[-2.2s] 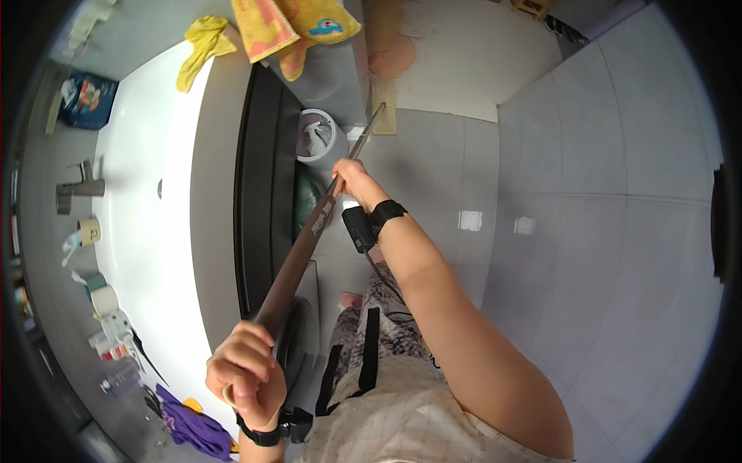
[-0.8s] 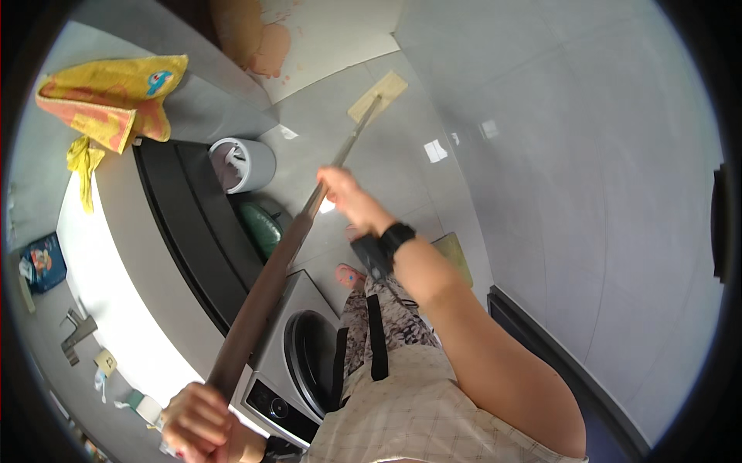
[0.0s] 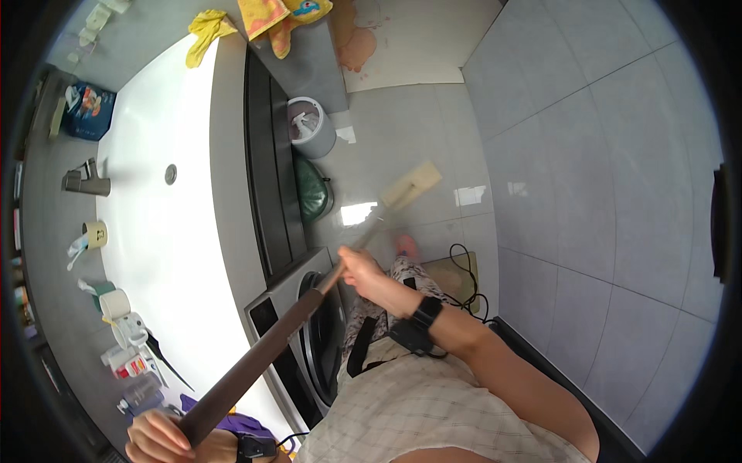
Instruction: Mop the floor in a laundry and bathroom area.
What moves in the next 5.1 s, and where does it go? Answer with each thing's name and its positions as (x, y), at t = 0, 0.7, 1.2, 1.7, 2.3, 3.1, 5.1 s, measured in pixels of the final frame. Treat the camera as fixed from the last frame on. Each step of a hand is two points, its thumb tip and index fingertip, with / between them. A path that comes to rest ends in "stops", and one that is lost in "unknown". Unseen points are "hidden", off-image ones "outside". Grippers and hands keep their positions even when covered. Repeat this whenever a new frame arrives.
flat mop with brown grip and cream head: (336, 274) (437, 304) (412, 403) (383, 413) (424, 358) (368, 372) (488, 264)
left hand: outside outside outside outside outside outside (490, 457)/outside
right hand: (342, 248)/(344, 259) (412, 275)/(417, 281) (386, 364)/(394, 367) (368, 382)/(378, 383) (421, 306)/(427, 309) (343, 338)/(348, 337) (446, 250)/(451, 256)

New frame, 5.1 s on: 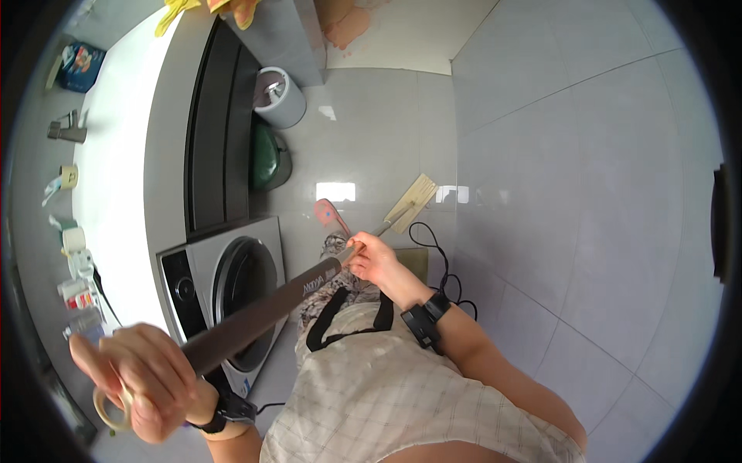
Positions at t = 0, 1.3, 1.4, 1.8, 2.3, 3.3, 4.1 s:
flat mop with brown grip and cream head: (347, 255) (391, 12) (402, 13) (417, 29) (490, 48) (507, 58) (546, 59)
left hand: (144, 407)/(108, 377) outside outside outside unknown
right hand: (353, 236)/(356, 243) (377, 54)/(374, 57) (387, 60)/(385, 63) (402, 87)/(399, 89) (448, 100)/(449, 101) (458, 103)/(459, 100) (527, 85)/(525, 79)

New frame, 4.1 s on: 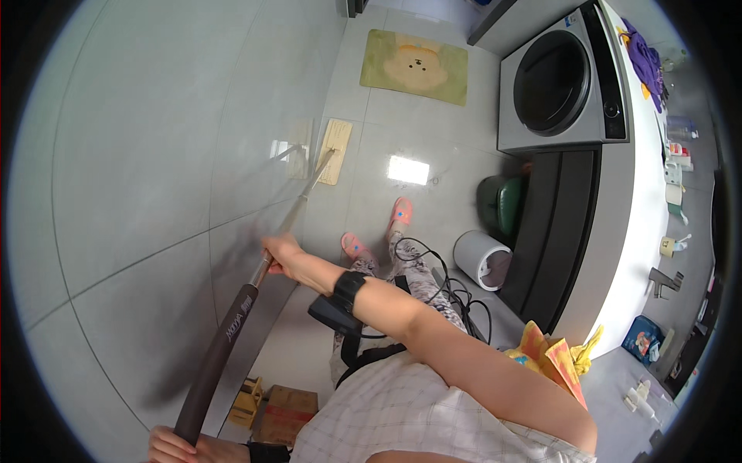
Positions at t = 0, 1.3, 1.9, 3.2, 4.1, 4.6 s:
flat mop with brown grip and cream head: (263, 269) (476, 148) (380, 286) (376, 272) (396, 289) (298, 287)
left hand: outside (468, 251)/(414, 283) outside/(196, 455) (143, 434)/(165, 436) outside unknown
right hand: (264, 241)/(265, 249) (436, 137)/(437, 139) (371, 238)/(369, 243) (362, 230)/(357, 232) (366, 245)/(366, 248) (281, 237)/(279, 238)

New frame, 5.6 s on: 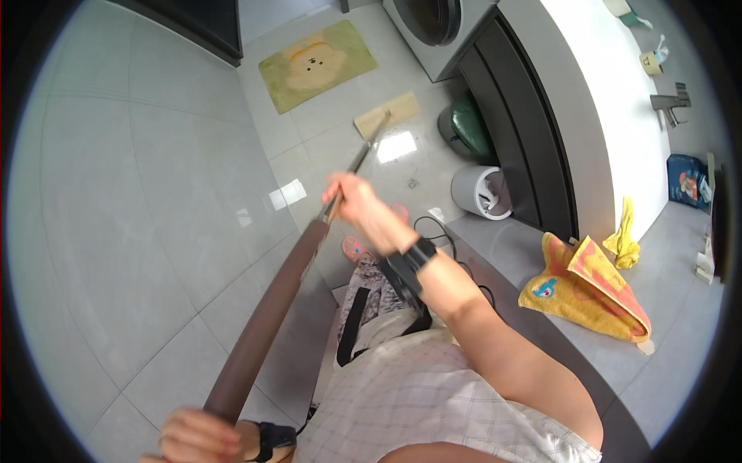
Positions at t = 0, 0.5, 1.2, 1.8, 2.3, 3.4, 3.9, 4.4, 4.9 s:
flat mop with brown grip and cream head: (328, 211) (349, 237) (326, 331) (338, 291) (384, 207) (282, 170) (292, 183) (296, 173) (300, 162)
small dark clump of hair: (413, 183) (413, 183) (413, 183) (413, 183) (413, 183) (413, 183) (413, 183) (423, 179) (434, 174)
left hand: outside (212, 449)/(197, 457) outside/(158, 462) (200, 447)/(188, 430) outside/(277, 446) (237, 171)/(240, 188) (239, 174)/(247, 188) unknown
right hand: (330, 178)/(334, 182) (346, 202)/(344, 206) (346, 267)/(349, 269) (343, 232)/(349, 241) (359, 161)/(364, 176) (424, 148)/(427, 152) (424, 128)/(433, 126) (357, 167)/(349, 159) (437, 174)/(438, 167)

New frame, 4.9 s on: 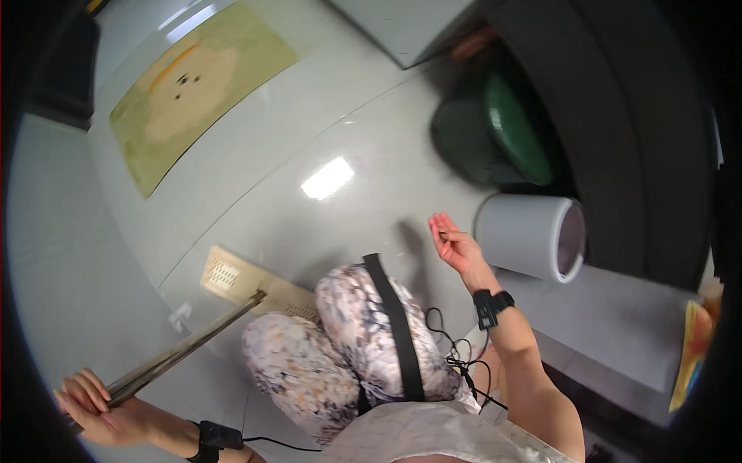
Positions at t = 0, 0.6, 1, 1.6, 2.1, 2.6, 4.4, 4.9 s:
flat mop with brown grip and cream head: (162, 362) (171, 384) (173, 381) (174, 404) (180, 403) (183, 406) hidden hidden
right hand: (444, 231)/(440, 216) (605, 242)/(599, 234) (570, 229)/(578, 233) (252, 220)/(227, 216) (276, 290)/(254, 283) (291, 274)/(289, 264) (605, 304)/(610, 288) (623, 288)/(613, 269)

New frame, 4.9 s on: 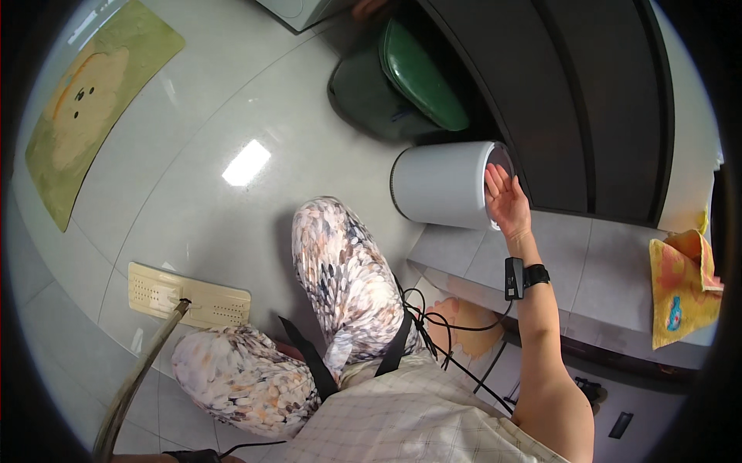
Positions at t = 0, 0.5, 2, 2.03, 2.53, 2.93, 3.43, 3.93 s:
right hand: (512, 177)/(498, 168) (463, 189)/(476, 181) unknown

